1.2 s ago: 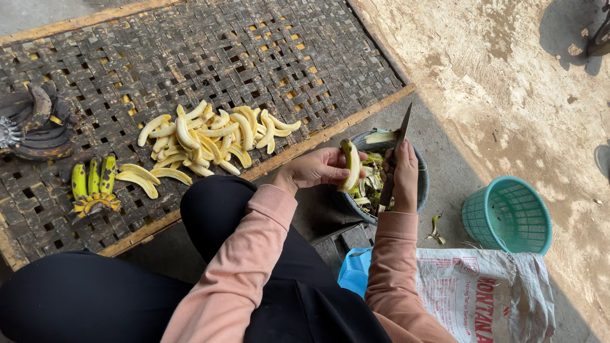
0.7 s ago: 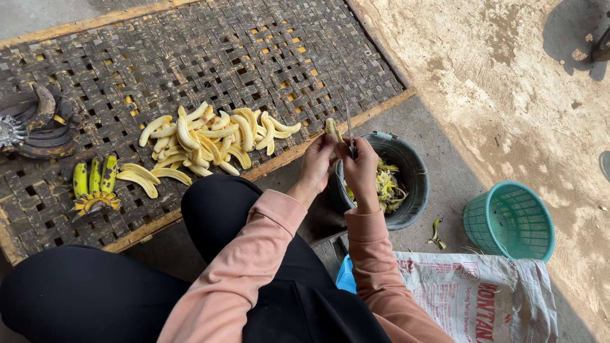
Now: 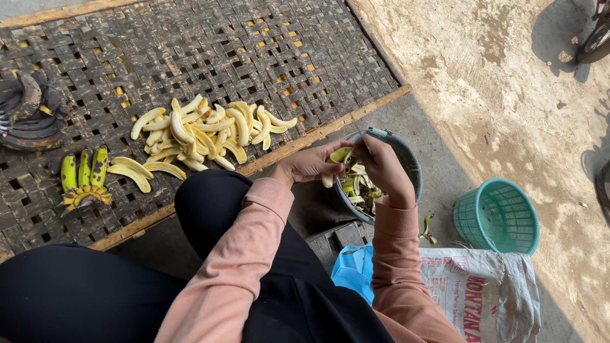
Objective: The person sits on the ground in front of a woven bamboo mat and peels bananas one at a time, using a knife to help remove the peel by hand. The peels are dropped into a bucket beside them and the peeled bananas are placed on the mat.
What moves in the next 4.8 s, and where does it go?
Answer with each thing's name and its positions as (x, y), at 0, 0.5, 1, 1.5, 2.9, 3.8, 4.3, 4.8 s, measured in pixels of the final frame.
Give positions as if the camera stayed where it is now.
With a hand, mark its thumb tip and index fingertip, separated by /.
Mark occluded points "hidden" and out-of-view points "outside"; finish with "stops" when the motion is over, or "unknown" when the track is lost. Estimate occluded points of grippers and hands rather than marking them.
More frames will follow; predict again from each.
knife with dark handle: (352, 141) (356, 147) (334, 167) (279, 161) (251, 109) (76, 155) (70, 155) (177, 150)
single banana: (334, 165) (334, 161) (305, 137) (268, 143) hidden hidden hidden hidden
small bunch of green-yellow bananas: (85, 178) (85, 178) (85, 178) (85, 178) (85, 178) (71, 179) (75, 187) (85, 187)
left hand: (342, 161)/(356, 147) (322, 128)/(342, 134) (289, 111)/(297, 104) (233, 110)/(257, 111) (130, 105)/(109, 104) (68, 174)/(68, 172) (62, 172)/(37, 168) (57, 188)/(25, 178)
right hand: (359, 148)/(361, 149) (350, 155)/(354, 149) (338, 165)/(342, 142) (284, 171)/(278, 145) (249, 106)/(228, 76) (0, 153)/(30, 131) (10, 152)/(29, 153) (148, 150)/(145, 132)

